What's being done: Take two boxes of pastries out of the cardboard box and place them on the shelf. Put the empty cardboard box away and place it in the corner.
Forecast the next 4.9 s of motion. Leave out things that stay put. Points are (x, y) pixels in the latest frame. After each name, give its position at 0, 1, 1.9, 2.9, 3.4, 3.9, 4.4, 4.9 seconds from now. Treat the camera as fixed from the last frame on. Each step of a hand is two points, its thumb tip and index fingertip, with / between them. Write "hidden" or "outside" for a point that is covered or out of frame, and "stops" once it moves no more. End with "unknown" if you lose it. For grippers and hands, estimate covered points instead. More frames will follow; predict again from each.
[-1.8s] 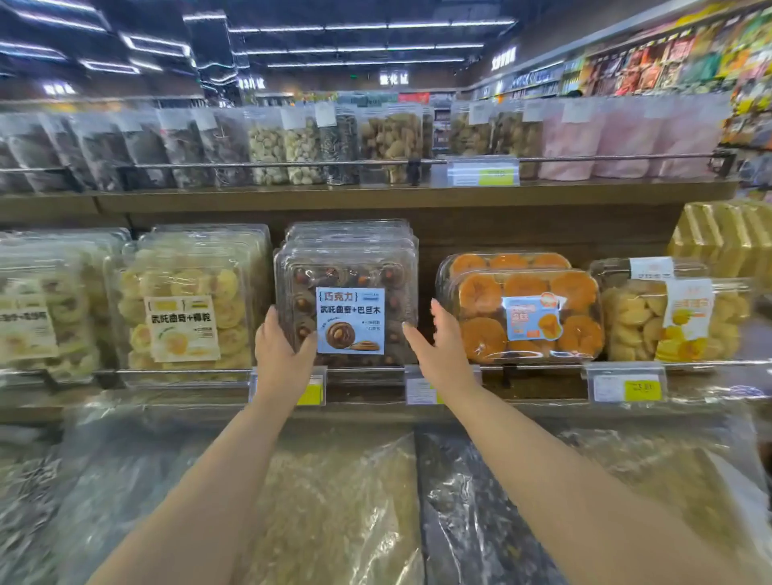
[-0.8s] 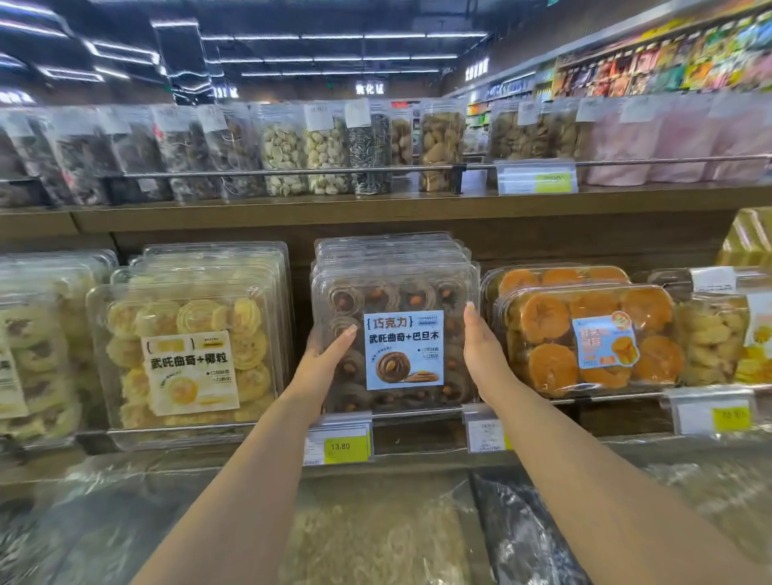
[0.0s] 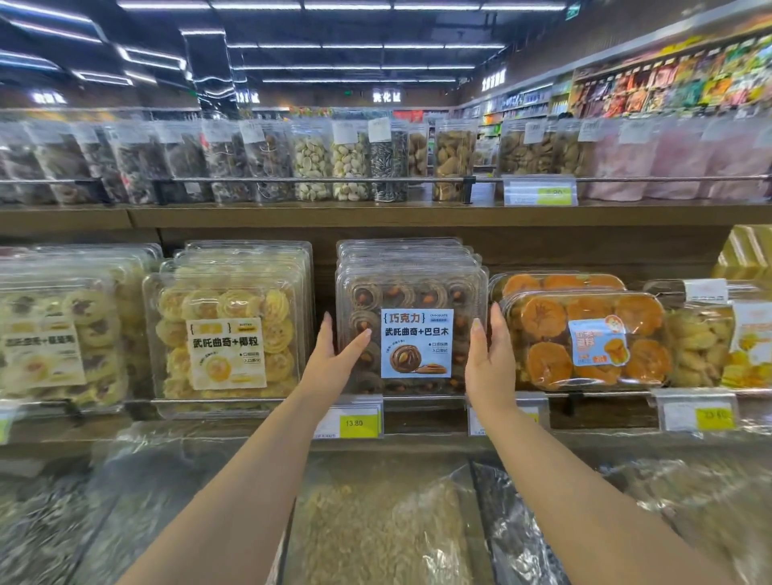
clear box of yellow coconut cookies: (224, 341) (269, 336) (286, 342) (293, 310) (293, 310) (293, 310) hidden hidden
left hand: (368, 328)/(329, 308) (194, 330)/(187, 315) (169, 305)/(202, 310) (106, 395)/(115, 378) outside unknown
right hand: (477, 321)/(494, 302) (288, 316)/(320, 311) (301, 309)/(304, 308) (275, 385)/(310, 366) outside unknown

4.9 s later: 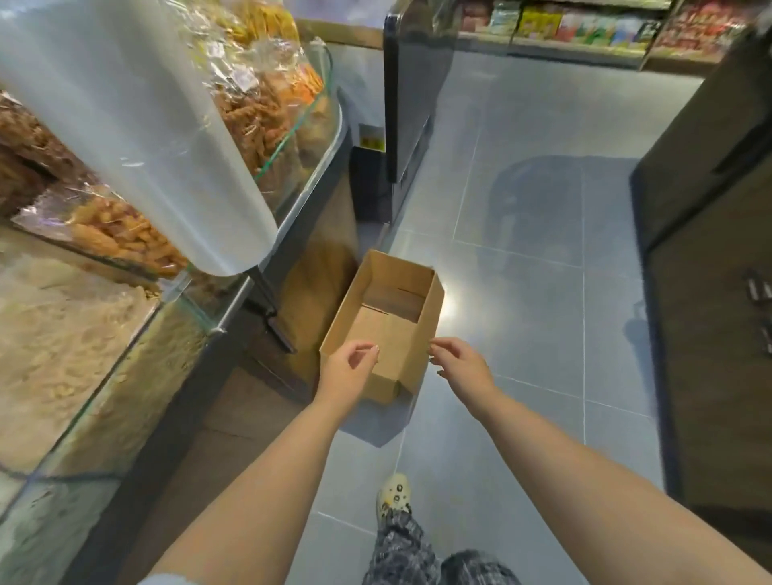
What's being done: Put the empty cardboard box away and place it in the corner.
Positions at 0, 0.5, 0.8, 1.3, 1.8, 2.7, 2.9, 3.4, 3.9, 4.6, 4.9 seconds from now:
empty brown cardboard box: (384, 323) (384, 323) (383, 330) (392, 344) (406, 354) (440, 367) (465, 362) (509, 442) outside hidden hidden
left hand: (375, 346)/(377, 344) (360, 374)/(362, 381) (361, 375)/(361, 378) (357, 364)/(339, 356) (374, 378)/(359, 362) (387, 385)/(365, 364) (420, 391)/(390, 370) (474, 519)/(421, 500) outside unknown
right hand: (433, 344)/(425, 343) (410, 372)/(412, 364) (393, 365)/(410, 350) (432, 368)/(432, 350) (448, 366)/(449, 346) (519, 377)/(500, 343) (554, 367)/(523, 333) (616, 389)/(556, 363) outside unknown

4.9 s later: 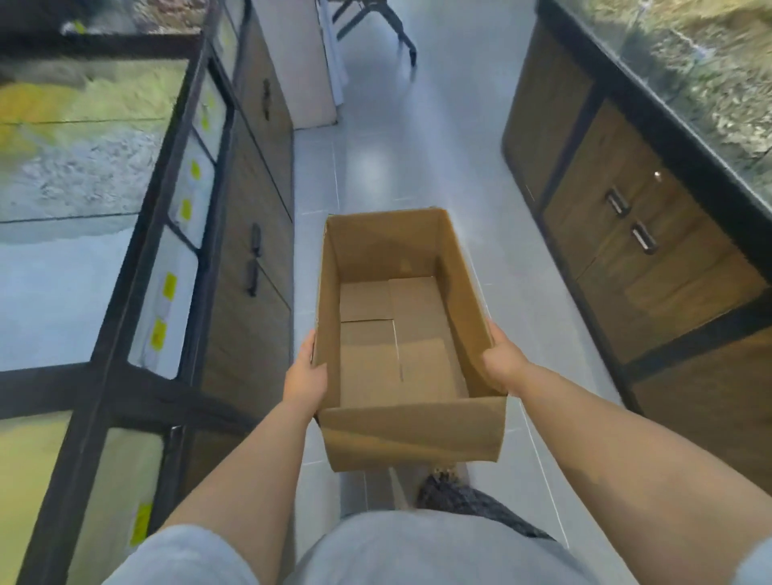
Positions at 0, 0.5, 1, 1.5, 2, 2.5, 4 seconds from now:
empty brown cardboard box: (403, 340) (385, 186) (347, 89) (339, 41) (317, 24) (307, 37) (312, 118)
left hand: (336, 351)/(319, 323) (328, 216)/(312, 194) (298, 114)/(286, 93) (300, 62)/(290, 44) (283, 41)/(274, 28) (279, 51)/(271, 40) (301, 135)/(292, 131)
right hand: (486, 355)/(480, 318) (458, 203)/(452, 175) (408, 103)/(402, 82) (385, 52)/(379, 36) (352, 31)/(353, 21) (339, 45)/(341, 37) (332, 125)/(340, 122)

